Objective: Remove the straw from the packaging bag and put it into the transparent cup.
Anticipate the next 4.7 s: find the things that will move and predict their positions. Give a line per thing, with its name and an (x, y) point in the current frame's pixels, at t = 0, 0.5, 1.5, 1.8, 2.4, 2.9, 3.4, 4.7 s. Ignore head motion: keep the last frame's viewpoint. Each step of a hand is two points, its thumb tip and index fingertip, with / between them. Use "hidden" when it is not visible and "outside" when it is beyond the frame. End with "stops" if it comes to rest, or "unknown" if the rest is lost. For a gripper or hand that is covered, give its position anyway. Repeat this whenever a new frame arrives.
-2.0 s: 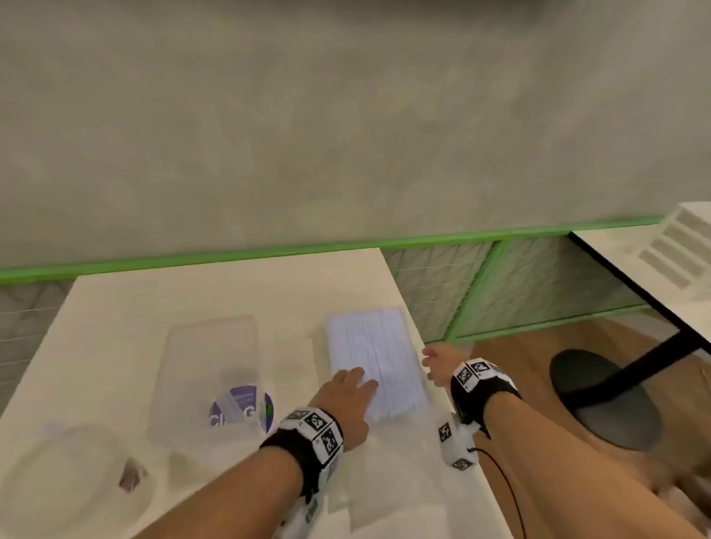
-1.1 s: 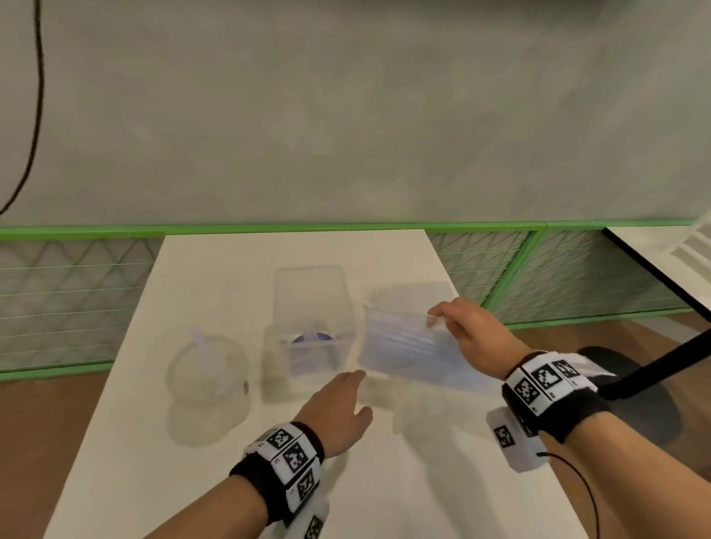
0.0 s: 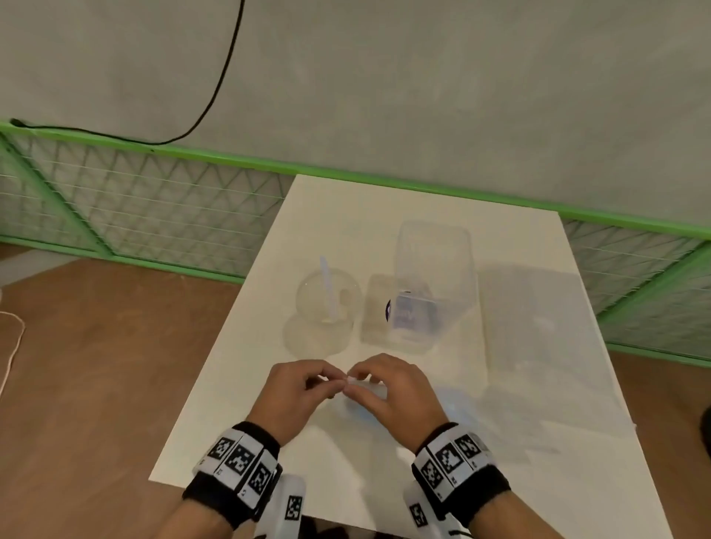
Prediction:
clear plastic bag of wrapped straws: (372, 402) (384, 401) (396, 413) (404, 414) (401, 422) (405, 427) (422, 389) (417, 389)
left hand: (343, 384)/(347, 384) (301, 364)/(303, 367) (362, 391)/(368, 372) (370, 393)/(377, 392) (321, 438)/(351, 362) (340, 426)/(363, 361) (326, 425)/(375, 356) (337, 412)/(368, 340)
right hand: (345, 385)/(348, 380) (498, 392)/(499, 387) (472, 395)/(475, 417) (478, 448)/(474, 363) (509, 446)/(474, 372) (473, 441)/(451, 373) (502, 450)/(487, 372) (504, 419)/(495, 357)

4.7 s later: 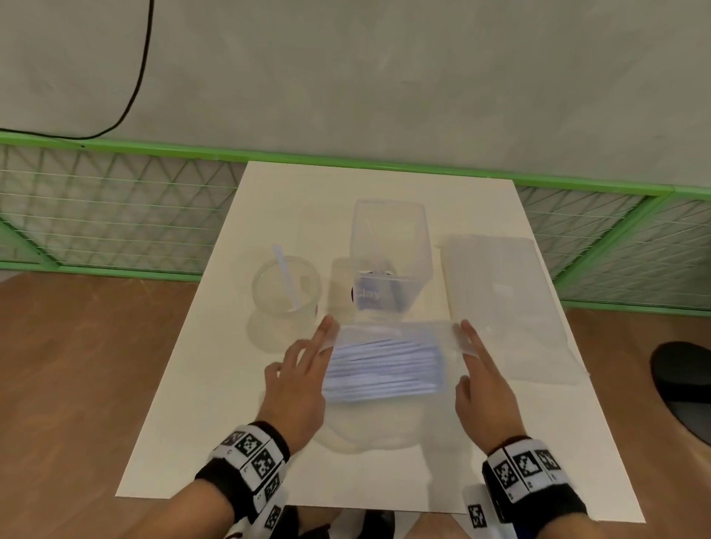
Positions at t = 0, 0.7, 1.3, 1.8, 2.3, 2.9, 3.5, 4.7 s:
clear plastic bag of wrapped straws: (384, 367) (374, 385) (379, 385) (369, 384) (373, 383) (372, 385) (371, 386) (356, 379)
left hand: (307, 400)/(330, 325) (289, 407)/(313, 338) (309, 408)/(334, 361) (311, 428)/(317, 358) (307, 426)/(311, 359) (305, 422)/(307, 357) (306, 421)/(306, 356) (300, 410)/(305, 348)
right hand: (468, 385)/(456, 327) (466, 401)/(444, 362) (450, 412)/(442, 365) (404, 431)/(387, 417) (366, 457)/(351, 428) (358, 435)/(354, 423) (368, 461)/(357, 438) (362, 374)/(364, 394)

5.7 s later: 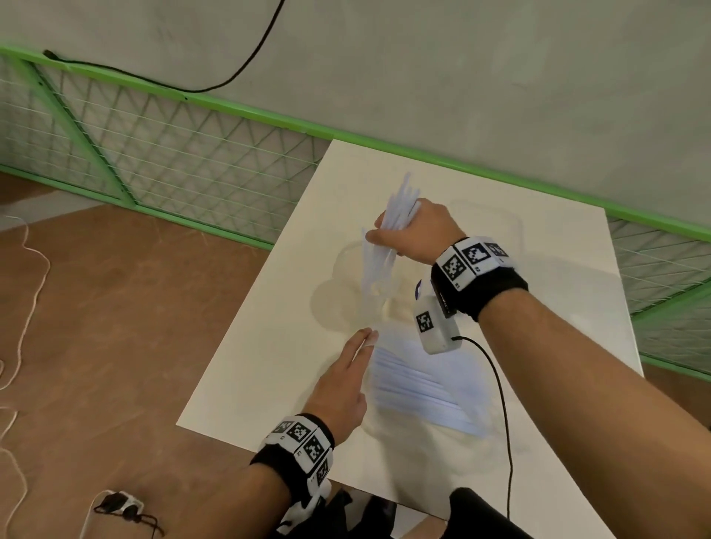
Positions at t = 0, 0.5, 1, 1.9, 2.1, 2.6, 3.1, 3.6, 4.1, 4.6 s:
clear plastic bag of wrapped straws: (425, 383) (419, 378) (433, 380) (431, 384) (432, 386) (431, 382) (425, 379) (423, 371) (412, 374) (417, 381)
bunch of pale blue wrapped straws: (390, 231) (366, 263) stops
bunch of pale blue wrapped straws: hidden hidden hidden hidden hidden hidden (386, 412) (407, 400) (440, 401) (489, 194)
left hand: (357, 393)/(375, 332) (356, 395)/(375, 332) (356, 397)/(380, 339) (358, 402)/(381, 344) (356, 403)/(380, 346) (356, 396)/(377, 338) (351, 399)/(371, 341) (346, 396)/(367, 337) stops
right hand: (365, 233)/(389, 234) (425, 307)/(401, 299) (422, 460)/(408, 421) (416, 456)/(408, 434) (412, 443)/(405, 426) (408, 433)/(399, 414) (406, 411)/(395, 392) (393, 397)/(402, 393) (416, 399)/(433, 417) (463, 171)/(470, 180)

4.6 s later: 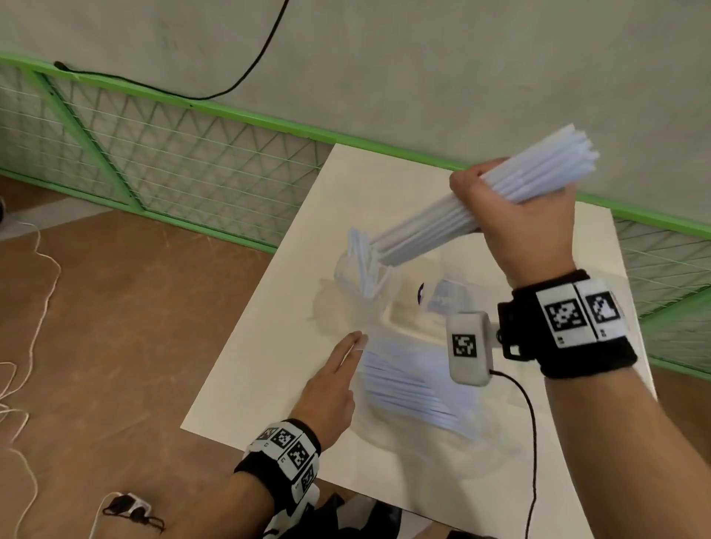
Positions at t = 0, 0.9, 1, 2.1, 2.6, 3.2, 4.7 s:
clear plastic bag of wrapped straws: (418, 385) (407, 378) (387, 383) (419, 383) (420, 372) (419, 371) (407, 376)
bunch of pale blue wrapped straws: hidden hidden hidden hidden (384, 399) (396, 396) (389, 243)
left hand: (347, 394)/(367, 335) (350, 392)/(368, 334) (349, 394)/(370, 339) (340, 412)/(369, 349) (343, 403)/(365, 341) stops
right hand: (458, 175)/(466, 184) (420, 284)/(403, 272) (398, 352)/(380, 348) (405, 442)/(396, 423) (405, 399)/(395, 383) (388, 402)/(395, 386) (362, 237)/(377, 243)

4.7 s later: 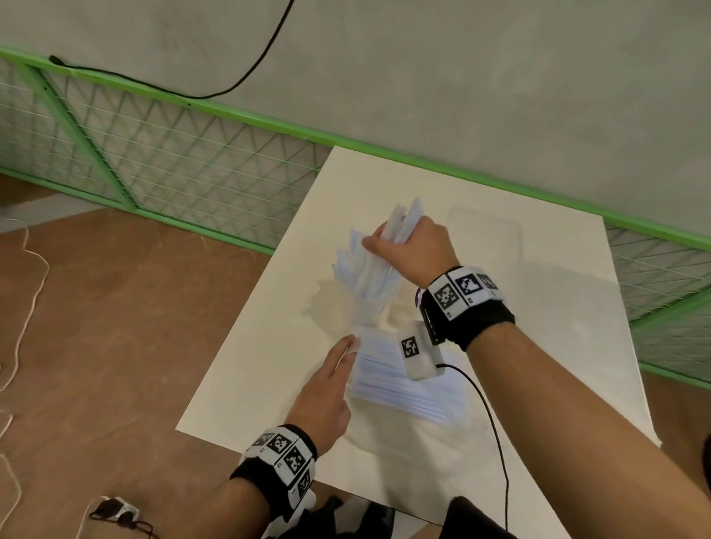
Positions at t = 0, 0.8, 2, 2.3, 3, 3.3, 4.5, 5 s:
clear plastic bag of wrapped straws: (405, 379) (386, 379) (398, 377) (398, 378) (399, 378) (427, 362) (415, 376) (416, 377)
left hand: (339, 401)/(358, 338) (333, 402)/(355, 339) (328, 400)/(350, 337) (326, 401)/(350, 338) (335, 391)/(351, 333) (327, 387)/(355, 331) (337, 398)/(364, 337) (341, 401)/(366, 338)
right hand: (364, 240)/(378, 245) (330, 276)/(378, 221) (343, 242)/(338, 228) (357, 234)/(354, 230) (365, 223)/(354, 214) (366, 360)/(357, 367) (397, 448)/(390, 423) (396, 408)/(392, 396)

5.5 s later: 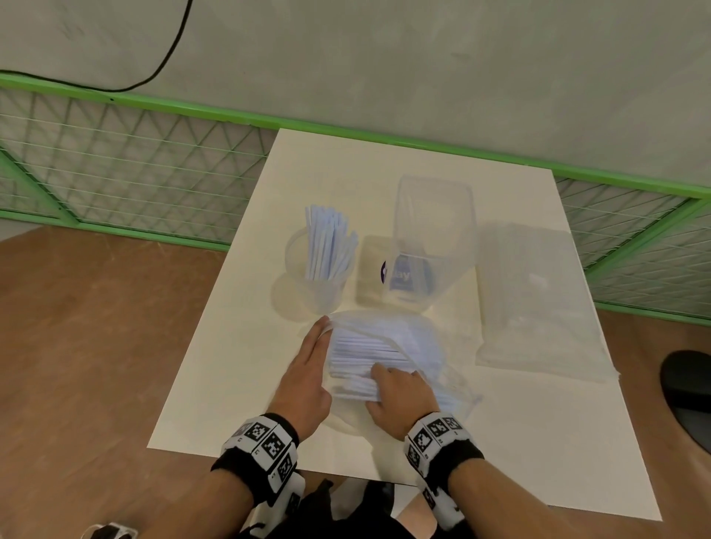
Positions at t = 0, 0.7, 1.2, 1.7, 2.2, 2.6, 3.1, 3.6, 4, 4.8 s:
clear plastic bag of wrapped straws: (387, 355) (381, 352) (374, 348) (382, 353) (379, 355) (374, 354) (388, 352) (388, 353) (388, 354) (376, 357)
bunch of pale blue wrapped straws: (372, 390) (411, 378) (408, 373) (394, 200) (326, 242) hidden hidden hidden hidden hidden
bunch of pale blue wrapped straws: hidden hidden hidden hidden hidden hidden hidden (366, 393) (365, 396) (418, 373)
right hand: (368, 391)/(372, 375) (387, 382)/(402, 396) (380, 372)/(383, 368) (384, 183)/(382, 186) (303, 212)/(330, 157) (388, 201)/(398, 171) (383, 399)/(365, 373) (385, 400)/(376, 387) (373, 395)/(369, 377) (391, 378)/(413, 393)

